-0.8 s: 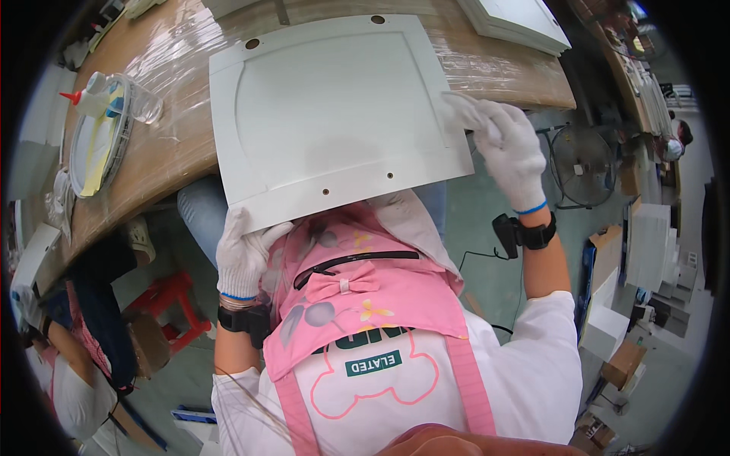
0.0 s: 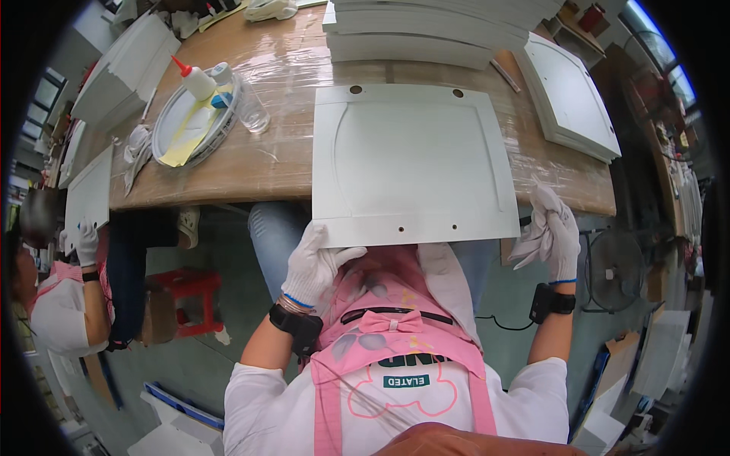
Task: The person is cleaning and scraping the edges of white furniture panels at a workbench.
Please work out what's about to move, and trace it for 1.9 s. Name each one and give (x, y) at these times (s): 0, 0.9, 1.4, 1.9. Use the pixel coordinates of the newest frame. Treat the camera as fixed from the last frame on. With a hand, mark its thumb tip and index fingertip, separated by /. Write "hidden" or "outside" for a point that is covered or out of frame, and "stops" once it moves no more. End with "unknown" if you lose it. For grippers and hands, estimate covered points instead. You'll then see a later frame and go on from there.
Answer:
white cabinet door panel: (411, 163) (400, 149) stops
white wiping cloth: (533, 231) (447, 151) stops
clear plastic bottle with white cap: (246, 105) (242, 93) (290, 131) (289, 126)
left hand: (315, 224)/(333, 213) (267, 96)/(222, 88) (271, 140)/(278, 110) (270, 135)/(278, 106)
right hand: (548, 210)/(545, 196) (457, 169)/(457, 143) stops

